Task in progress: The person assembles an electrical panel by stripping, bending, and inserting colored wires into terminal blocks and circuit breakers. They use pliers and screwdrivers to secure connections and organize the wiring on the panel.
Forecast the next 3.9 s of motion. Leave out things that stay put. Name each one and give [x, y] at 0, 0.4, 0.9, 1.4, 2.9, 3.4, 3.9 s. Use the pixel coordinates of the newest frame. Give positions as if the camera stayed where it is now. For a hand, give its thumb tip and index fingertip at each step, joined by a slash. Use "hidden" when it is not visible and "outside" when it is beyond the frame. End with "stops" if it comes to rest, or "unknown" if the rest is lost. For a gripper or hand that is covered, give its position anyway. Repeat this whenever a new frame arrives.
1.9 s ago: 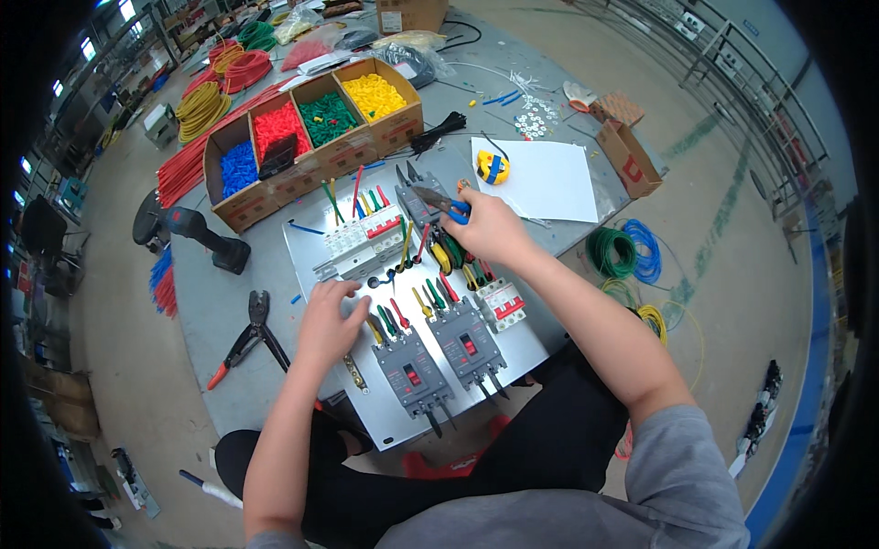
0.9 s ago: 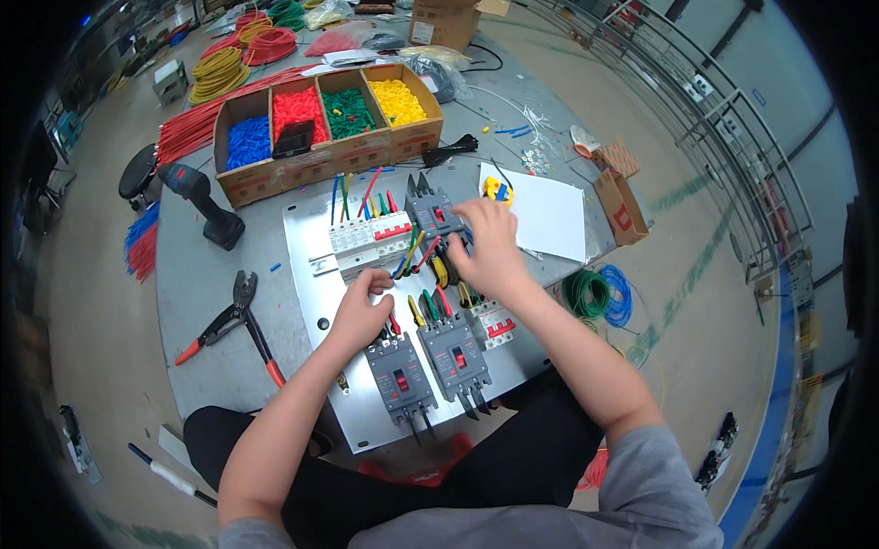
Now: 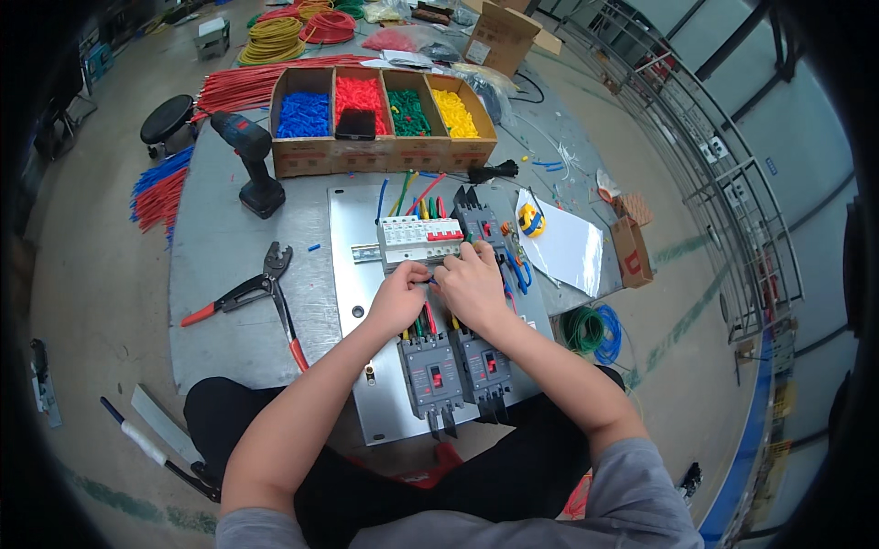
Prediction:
left hand: [419, 288]/[425, 270] [421, 283]/[431, 268] [427, 282]/[434, 266] [413, 282]/[426, 268] [431, 269]/[429, 262] [434, 264]/[429, 259] [432, 262]/[423, 264]
right hand: [444, 283]/[449, 279] [443, 284]/[451, 284] [454, 268]/[455, 262] [447, 272]/[451, 267] [446, 267]/[449, 262] [444, 261]/[449, 252] [450, 255]/[445, 248]

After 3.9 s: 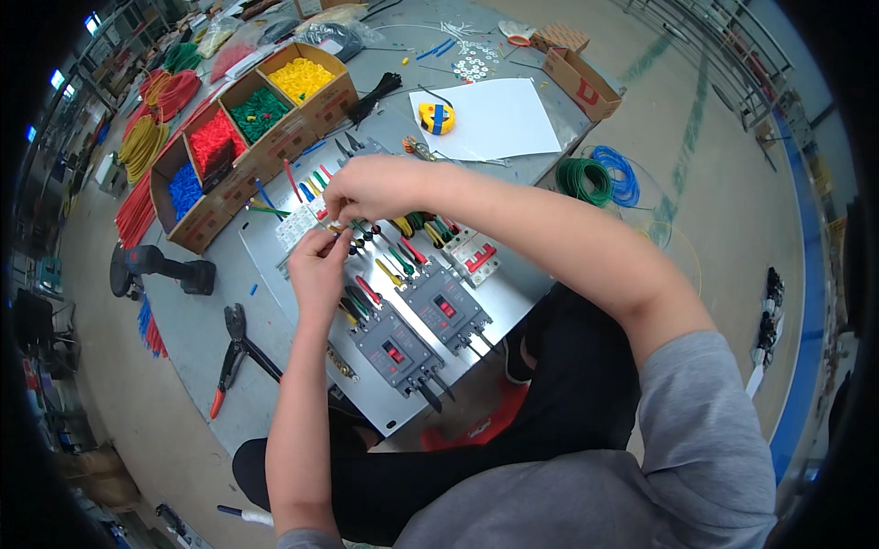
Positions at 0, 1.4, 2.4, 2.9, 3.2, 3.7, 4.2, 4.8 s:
blue-handled cutting pliers: hidden [428, 171] [474, 34] [441, 158] [359, 218] [366, 207] [367, 205] [378, 175]
right hand: [348, 219]/[342, 216] [441, 190]/[435, 156] [514, 60]/[502, 66] [421, 130]/[434, 183] [340, 239]/[373, 247] [342, 225]/[371, 236] [347, 213]/[365, 210] [383, 186]/[385, 177]

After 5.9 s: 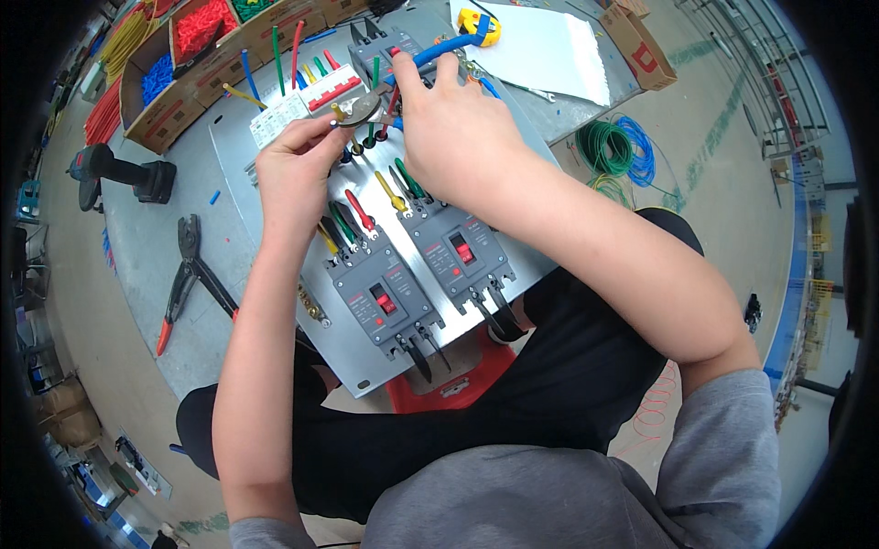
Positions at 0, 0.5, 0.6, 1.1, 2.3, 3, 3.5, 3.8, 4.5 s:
blue-handled cutting pliers: [393, 91] [396, 90] [397, 94] [387, 113] [385, 123] [384, 124] [391, 119] [418, 54] [363, 70]
green wire: [374, 93] [374, 93] [374, 93] [374, 93] [374, 93] [374, 93] [374, 93] [374, 93] [368, 115]
left hand: [341, 130]/[339, 118] [351, 133]/[349, 123] [350, 134]/[348, 123] [346, 136]/[345, 128] [350, 133]/[347, 122] [335, 113]/[328, 113] [193, 115]/[199, 129] [208, 205]/[201, 205] [355, 138]/[345, 131]
right hand: [427, 131]/[413, 62] [428, 129]/[426, 68] [426, 134]/[425, 71] [411, 152]/[432, 98] [424, 170]/[442, 105] [427, 154]/[417, 98] [428, 148]/[429, 114] [429, 89]/[446, 75] [378, 104]/[388, 89]

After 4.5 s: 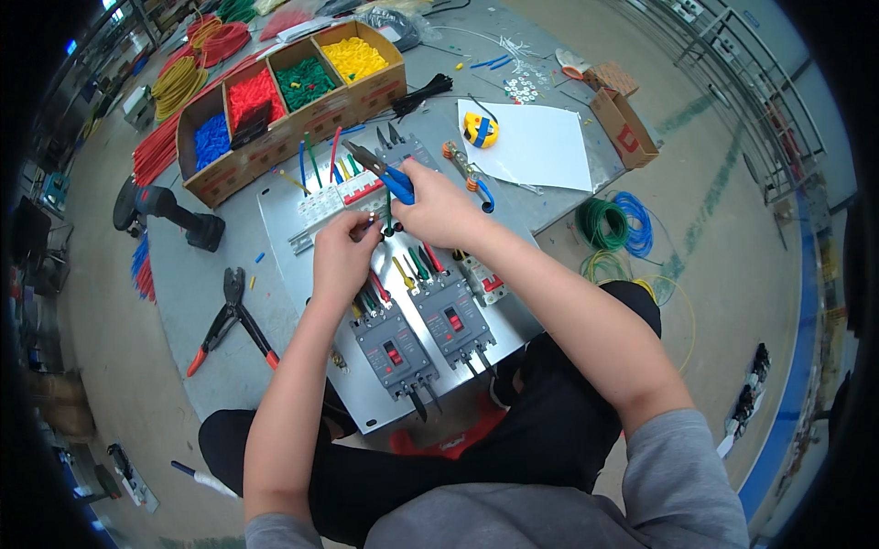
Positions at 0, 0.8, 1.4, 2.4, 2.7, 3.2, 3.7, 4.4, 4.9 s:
blue-handled cutting pliers: [386, 174] [388, 163] [423, 163] [407, 180] [405, 179] [403, 185] [403, 182] [406, 189] [413, 159]
left hand: [378, 227]/[371, 220] [381, 217]/[377, 211] [384, 216]/[378, 210] [382, 219]/[379, 214] [381, 219]/[377, 215] [380, 217]/[376, 213] [381, 217]/[379, 210] [374, 201]/[370, 191] [321, 193]/[317, 195]
right hand: [397, 203]/[404, 191] [373, 179]/[395, 185] [461, 165]/[419, 136] [451, 191]/[400, 152] [448, 192]/[399, 149] [436, 197]/[402, 161] [439, 196]/[409, 162] [428, 184]/[420, 168] [438, 166]/[441, 154]

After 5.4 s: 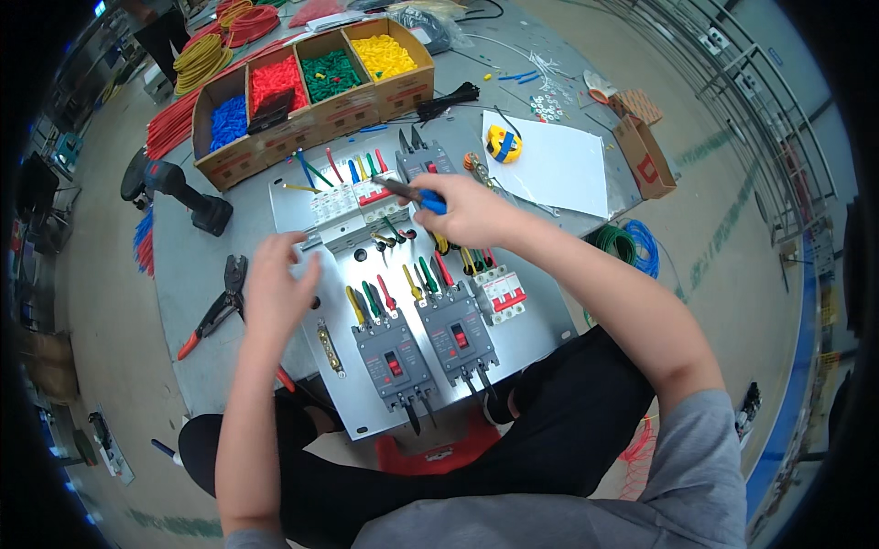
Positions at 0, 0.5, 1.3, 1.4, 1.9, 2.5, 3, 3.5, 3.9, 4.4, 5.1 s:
blue-handled cutting pliers: [419, 196] [407, 220] [410, 180] [409, 180] [445, 153] [420, 185] [419, 189] [423, 195] [419, 192] [451, 161] [535, 131]
red wire: hidden hidden [406, 204] [405, 204] [407, 208] [402, 206] [398, 206] [402, 208] [411, 224] [418, 220] [418, 220]
left hand: [313, 259]/[301, 238] [394, 229]/[392, 227] [404, 216]/[401, 211] [405, 217]/[401, 212] [404, 215]/[399, 210] [399, 215]/[392, 209] [399, 214]/[394, 212] [395, 206]/[392, 206] [396, 199]/[391, 200] [292, 232]/[285, 237] [364, 260]/[359, 248]
right hand: [417, 220]/[412, 200] [409, 242]/[406, 226] [403, 204]/[407, 199] [402, 202]/[406, 198] [463, 163]/[452, 141] [455, 201]/[418, 157] [448, 190]/[432, 164] [450, 181]/[437, 162] [451, 190]/[437, 177] [470, 174]/[480, 163] [516, 147]/[524, 162]

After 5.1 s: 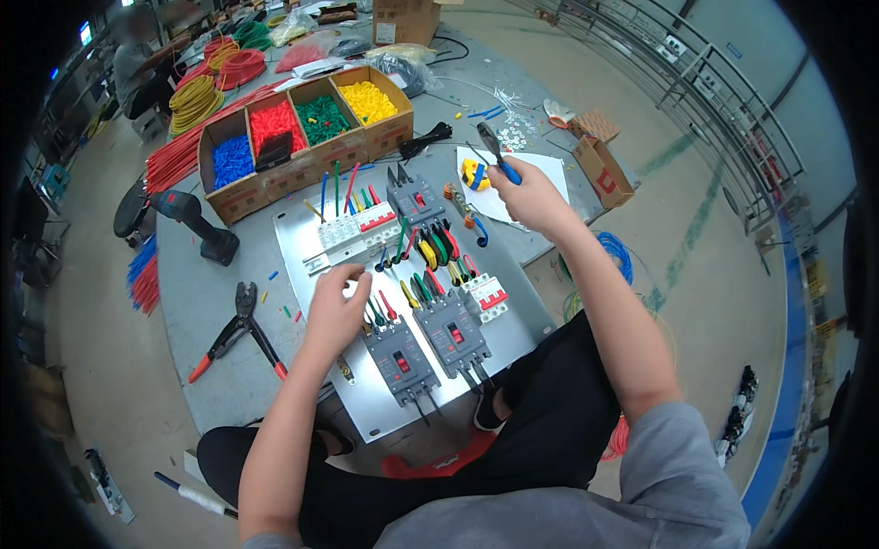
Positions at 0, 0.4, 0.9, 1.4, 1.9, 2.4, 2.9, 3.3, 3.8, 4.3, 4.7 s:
blue-handled cutting pliers: [501, 161] [481, 207] [434, 227] [419, 240] [415, 235] [423, 232] [423, 231] [422, 232] [416, 233] [421, 230] [424, 229]
blue wire: [379, 261] [386, 264] [387, 260] [396, 260] [395, 257] [405, 253] stops
left hand: [367, 279]/[361, 270] [390, 268]/[380, 252] [385, 265]/[386, 257] [391, 268]/[394, 257] [389, 265]/[396, 258] [394, 263]/[401, 252] stops
right hand: [487, 175]/[495, 187] [464, 213]/[478, 217] [452, 238]/[440, 213] [449, 256]/[417, 209] [449, 252]/[408, 211] [447, 234]/[410, 207] [443, 229]/[408, 206] [436, 231]/[400, 208] [431, 224]/[388, 208] [439, 223]/[391, 205] [442, 224]/[402, 210]

